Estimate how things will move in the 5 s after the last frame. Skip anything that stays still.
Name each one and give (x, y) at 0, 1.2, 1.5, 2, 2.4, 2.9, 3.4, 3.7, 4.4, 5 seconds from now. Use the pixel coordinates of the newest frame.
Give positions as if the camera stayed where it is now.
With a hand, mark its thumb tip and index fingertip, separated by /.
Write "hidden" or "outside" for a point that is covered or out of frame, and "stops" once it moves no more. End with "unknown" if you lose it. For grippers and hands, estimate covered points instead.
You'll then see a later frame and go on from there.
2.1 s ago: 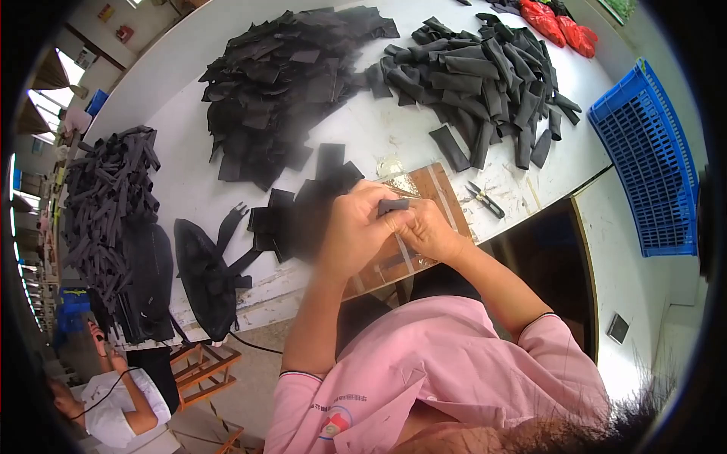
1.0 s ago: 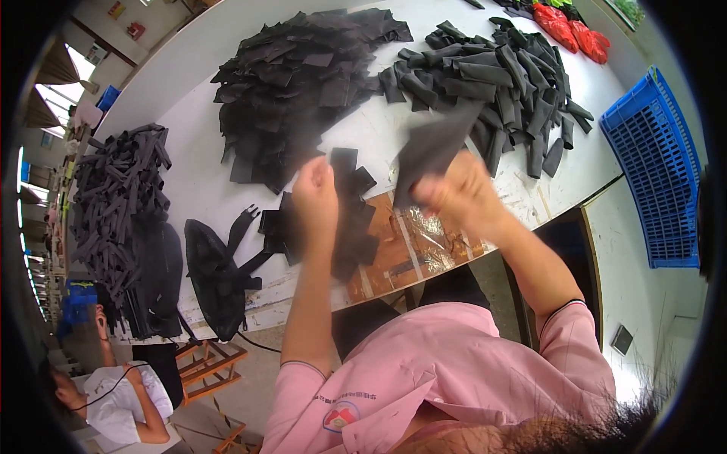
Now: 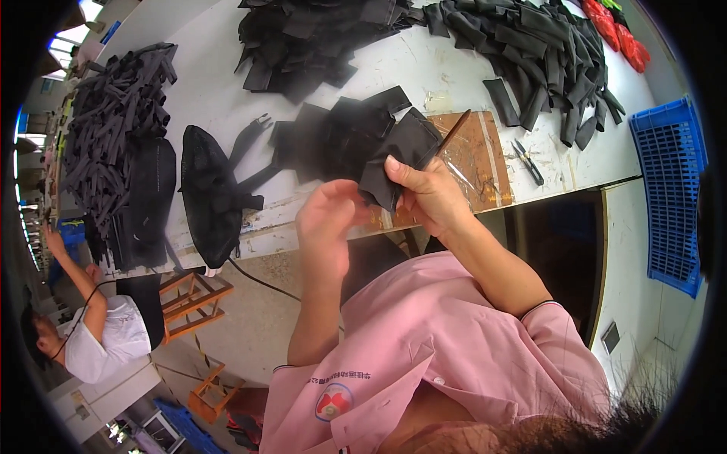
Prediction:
black fabric sleeve: (400, 157) (386, 210) (423, 222) (479, 175) (478, 119) (467, 129) (458, 132) (482, 120) (475, 129) (456, 125)
left hand: (350, 201)/(349, 182) (365, 201)/(358, 187) (408, 217)/(413, 192) (428, 165)/(425, 150) (414, 117)/(441, 99) (413, 138)/(425, 119) (422, 139)/(415, 123) (439, 135)/(445, 123) (466, 140)/(461, 128) (408, 122)/(418, 116)
right hand: (387, 159)/(383, 157) (389, 201)/(392, 205) (420, 185)/(418, 197) (456, 166)/(464, 164) (458, 115)/(453, 137) (446, 122)/(446, 146) (441, 126)/(438, 146) (457, 146)/(459, 135) (437, 160)/(441, 159) (427, 170)/(442, 163)

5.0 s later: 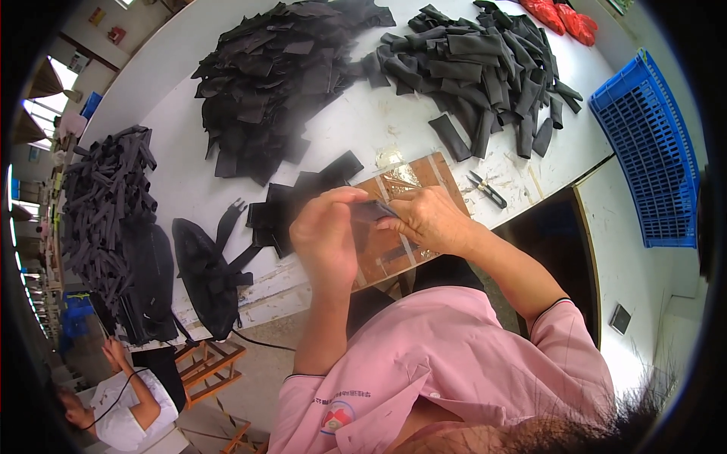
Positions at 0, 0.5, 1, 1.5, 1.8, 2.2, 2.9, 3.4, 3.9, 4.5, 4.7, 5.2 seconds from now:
black fabric sleeve: (371, 213) (476, 30) hidden hidden hidden hidden hidden hidden hidden hidden hidden hidden
black fabric sleeve: (342, 170) (342, 170) (324, 184) (349, 245) (356, 242) (355, 247) (356, 236) (389, 239) (398, 264) (362, 187) (386, 208) (383, 210)
left hand: (343, 207)/(353, 196) (333, 157)/(318, 146) (314, 200)/(298, 184) (333, 257)/(335, 252) (351, 256)/(348, 253) (357, 251)/(354, 250) (349, 247)/(338, 236) (381, 268)/(377, 244) (384, 268)/(374, 212) (344, 187)/(352, 167) (364, 207)/(371, 186) (364, 212)/(356, 192)
right hand: (381, 231)/(396, 220) (452, 63)/(418, 101) (351, 261)/(364, 226) (366, 256)/(365, 245) (374, 256)/(372, 245) (359, 279)/(359, 245) (366, 247)/(364, 244) (404, 253)/(406, 255) (406, 221)/(410, 238) (372, 173)/(377, 195) (389, 198)/(392, 215) (386, 194)/(388, 209)

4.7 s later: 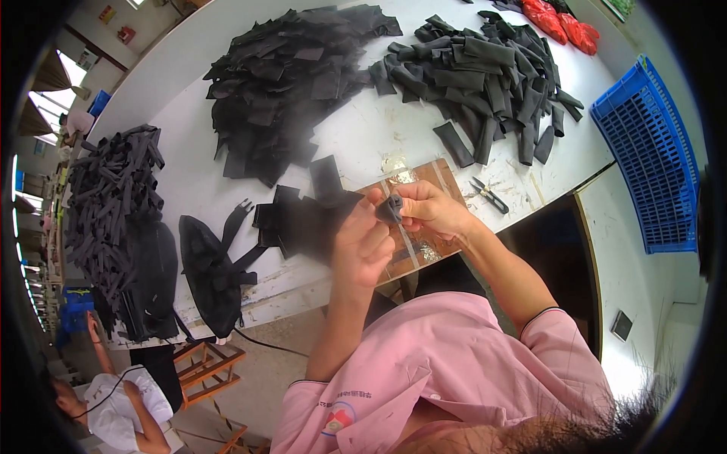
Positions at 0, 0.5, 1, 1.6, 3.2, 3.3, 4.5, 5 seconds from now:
black fabric sleeve: (390, 209) (385, 213) (378, 210) (401, 207) (464, 166) stops
black fabric sleeve: (326, 178) (326, 178) (326, 178) (326, 178) (307, 165) (329, 191) (349, 247) (340, 225)
left hand: (368, 208)/(376, 189) (369, 214)/(361, 195) (371, 215)/(369, 207) (405, 205)/(402, 189) (318, 166)/(309, 169) (326, 182)/(314, 184) (352, 255)/(353, 255) (359, 245)/(349, 235)
right hand: (392, 200)/(395, 217) (390, 196)/(392, 211) (389, 223)/(406, 213) (392, 221)/(398, 215) (371, 245)/(377, 231) (370, 244)/(374, 217) (374, 244)/(375, 229) (379, 233)/(375, 230)

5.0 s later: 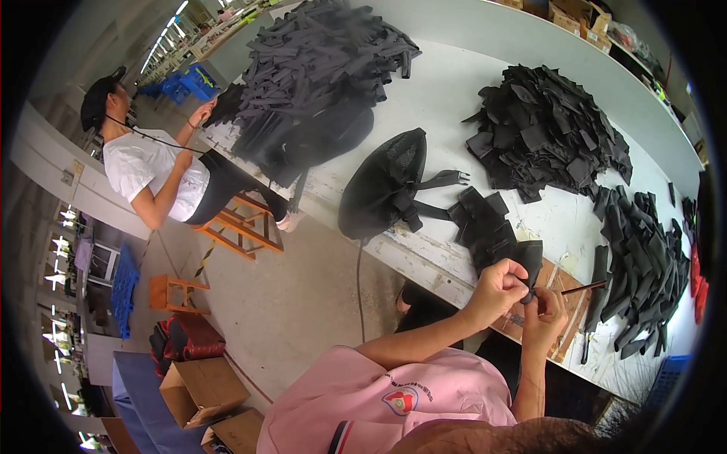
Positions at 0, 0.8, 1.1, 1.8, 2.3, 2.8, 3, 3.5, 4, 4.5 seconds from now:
black fabric sleeve: (528, 267) (546, 311) (553, 307) (569, 285) (575, 289) (578, 290) (569, 285) (572, 282) (567, 284) hidden
black fabric sleeve: hidden hidden (503, 209) (503, 209) (503, 209) (503, 209) (503, 209) (503, 209) (503, 209) (488, 197)
left hand: (524, 291)/(524, 278) (536, 315)/(545, 305) (547, 308)/(550, 299) (565, 268)/(579, 260) (574, 285)/(577, 274) (581, 295)/(586, 287) (572, 291)/(574, 288) (576, 265)/(581, 263) (570, 266)/(574, 268) (484, 188)/(481, 184)
right hand: (535, 296)/(536, 292) (551, 315)/(546, 316) (561, 307)/(554, 316) (578, 271)/(567, 287) (579, 281)/(567, 287) (559, 300)/(560, 298) (552, 296)/(553, 297) (556, 298)/(561, 301) (552, 295)/(555, 305) (574, 309)/(552, 322)

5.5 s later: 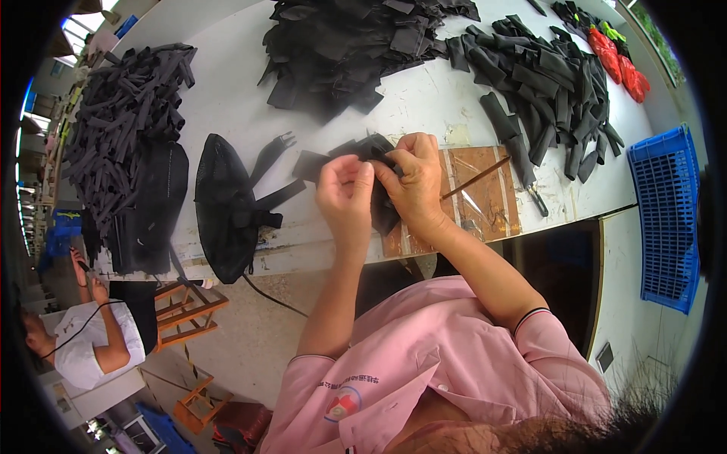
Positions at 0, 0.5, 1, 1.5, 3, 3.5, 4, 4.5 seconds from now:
black fabric sleeve: (376, 159) (391, 169) (405, 204) (415, 208) (462, 179) (464, 176) (470, 174) (476, 174)
left hand: (367, 165)/(354, 158) (379, 186)/(378, 184) (400, 213)/(391, 199) (405, 216)/(397, 204) (444, 178)/(445, 162) (451, 173)/(438, 148) (462, 178)/(461, 173) (485, 184)/(486, 175)
right hand: (379, 166)/(388, 160) (387, 203)/(390, 177) (416, 210)/(417, 198) (423, 213)/(426, 222) (471, 166)/(467, 187) (464, 162)/(457, 179) (459, 195)/(468, 187) (460, 193)/(460, 190)

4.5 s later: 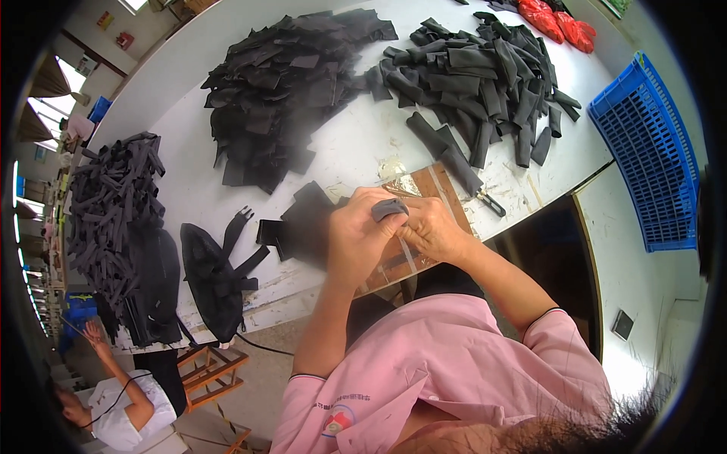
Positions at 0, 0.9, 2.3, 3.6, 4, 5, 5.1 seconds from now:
black fabric sleeve: hidden hidden (351, 254) (329, 274) (345, 286) (345, 270) (345, 270)
left hand: (402, 215)/(400, 207) (366, 214)/(371, 200) (341, 282)/(318, 267) (330, 286)/(326, 284) (328, 283)/(333, 279) (334, 271)/(334, 272) (336, 272)/(336, 274)
right hand: (386, 228)/(392, 222) (378, 237)/(400, 228) (350, 249)/(347, 251) (334, 290)/(338, 275) (342, 275)/(344, 281) (351, 273)/(348, 269) (353, 270)/(351, 267)

